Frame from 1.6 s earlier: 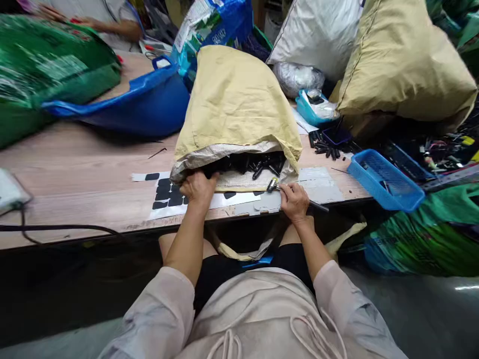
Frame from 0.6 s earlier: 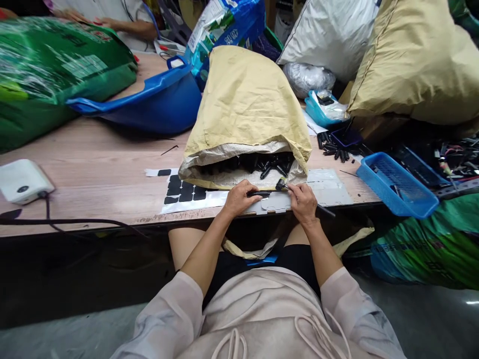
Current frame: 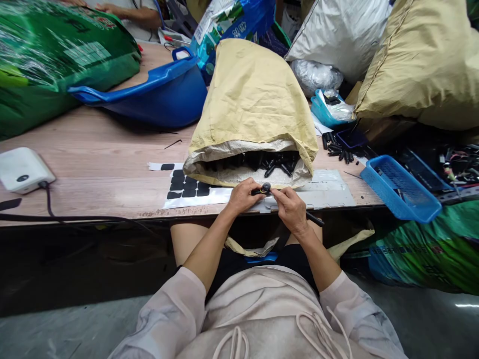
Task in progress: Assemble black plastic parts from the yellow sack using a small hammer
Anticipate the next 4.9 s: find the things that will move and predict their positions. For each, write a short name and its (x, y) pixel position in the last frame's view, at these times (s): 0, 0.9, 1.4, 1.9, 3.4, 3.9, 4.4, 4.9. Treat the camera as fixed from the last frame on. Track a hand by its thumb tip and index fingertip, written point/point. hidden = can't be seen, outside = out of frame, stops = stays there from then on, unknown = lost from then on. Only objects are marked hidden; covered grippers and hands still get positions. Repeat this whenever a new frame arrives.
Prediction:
small hammer: (290, 205) (305, 194) (305, 195) (305, 195) (305, 195) (306, 194) (295, 201) (289, 203)
left hand: (264, 195)/(265, 190) (265, 194)/(262, 192) (268, 245)/(265, 242) unknown
right hand: (280, 195)/(270, 189) (293, 187)/(289, 182) (293, 188)/(289, 183) (293, 188)/(290, 183) (293, 188)/(289, 183) (294, 188)/(290, 183) (283, 189)/(277, 182) (276, 194)/(267, 187)

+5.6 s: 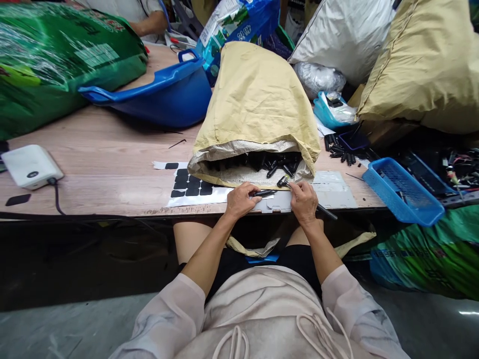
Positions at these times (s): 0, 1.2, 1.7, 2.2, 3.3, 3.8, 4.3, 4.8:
black plastic part: (260, 193) (263, 193) (260, 192) (258, 191) (272, 194) (261, 206) (259, 209) (270, 220)
left hand: (258, 197)/(260, 193) (255, 189)/(260, 188) (254, 187)/(259, 188) (264, 192)/(260, 194) (269, 197)/(267, 196) (262, 201)/(262, 202) (260, 205)/(262, 206) (270, 214)/(271, 220)
right hand: (294, 188)/(288, 183) (293, 191)/(290, 184) (266, 194)/(263, 187) (260, 198)/(258, 189) (273, 199)/(273, 199) (263, 211)/(265, 213) (259, 219)/(266, 218) (268, 221)/(266, 220)

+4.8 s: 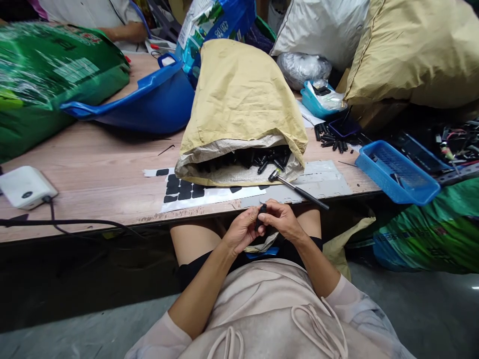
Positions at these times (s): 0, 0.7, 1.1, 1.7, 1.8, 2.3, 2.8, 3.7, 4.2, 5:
black plastic part: (261, 214) (263, 213) (259, 212) (259, 214) (259, 214) (259, 211) (258, 215) (260, 229) hidden hidden
left hand: (261, 209)/(264, 214) (263, 212)/(264, 218) (263, 216)/(261, 209) (261, 216)/(261, 210) (262, 217)/(261, 211) (261, 212)/(262, 215) (257, 212)/(259, 222) (260, 228)/(261, 231) (234, 177)/(234, 178) (251, 186)/(250, 183)
right hand: (258, 216)/(258, 215) (260, 215)/(258, 211) (270, 205)/(262, 207) (270, 205)/(264, 208) (270, 207)/(264, 210) (268, 202)/(263, 212) (267, 204)/(259, 210) (256, 222)/(258, 226) unknown

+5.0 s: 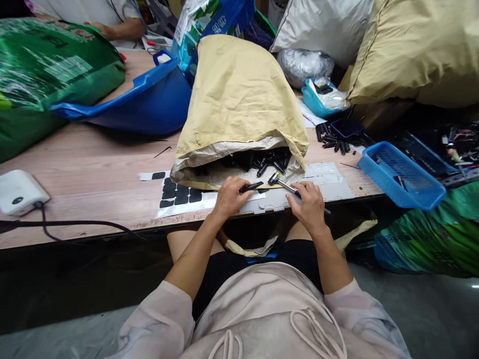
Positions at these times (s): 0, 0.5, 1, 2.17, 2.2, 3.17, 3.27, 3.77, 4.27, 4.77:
small hammer: (296, 193) (286, 196) (273, 205) (295, 194) (296, 194) (297, 195) (297, 195) (297, 196) (298, 196) (276, 205)
black plastic part: (262, 170) (262, 170) (262, 170) (262, 170) (262, 170) (262, 170) (262, 170) (262, 170) (251, 194) (250, 193)
right hand: (287, 196)/(287, 189) (287, 196)/(282, 189) (273, 205)/(263, 193) (294, 193)/(289, 184) (294, 193)/(288, 184) (293, 193)/(289, 183) (293, 193)/(290, 183) (292, 193)/(289, 183) (293, 192)/(289, 183) (273, 201)/(266, 190)

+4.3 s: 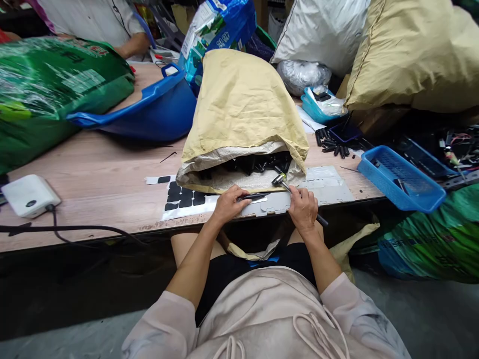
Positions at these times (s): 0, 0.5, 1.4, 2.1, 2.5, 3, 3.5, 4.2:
small hammer: (298, 198) (278, 208) (278, 209) (291, 198) stops
black plastic part: (252, 197) (251, 197) (252, 195) (253, 198) (262, 213) hidden hidden hidden
left hand: (249, 200)/(250, 196) (253, 200)/(252, 196) (252, 200)/(252, 195) (251, 201)/(251, 196) (261, 215)/(261, 212) (261, 238)/(264, 234) (273, 222)/(272, 218) (241, 161)/(236, 165)
right hand: (293, 195)/(290, 186) (274, 204)/(267, 193) (276, 206)/(267, 196) (288, 195)/(281, 188) stops

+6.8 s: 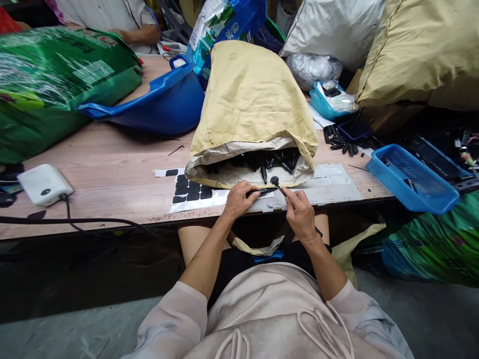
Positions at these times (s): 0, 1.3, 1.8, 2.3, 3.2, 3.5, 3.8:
small hammer: (293, 202) (299, 202) (299, 203) (298, 202) (289, 205) (284, 207) (283, 207)
black plastic part: (263, 174) (263, 174) (263, 174) (261, 172) (259, 193) stops
left hand: (258, 192)/(259, 191) (267, 223)/(268, 227) (276, 246)/(272, 248) (264, 176)/(260, 178) (262, 195)/(260, 192) stops
right hand: (289, 198)/(281, 187) (291, 197)/(288, 189) (290, 198)/(287, 189) (289, 198)/(287, 189) (283, 198)/(276, 188) (278, 203)/(268, 192) (277, 203)/(267, 191)

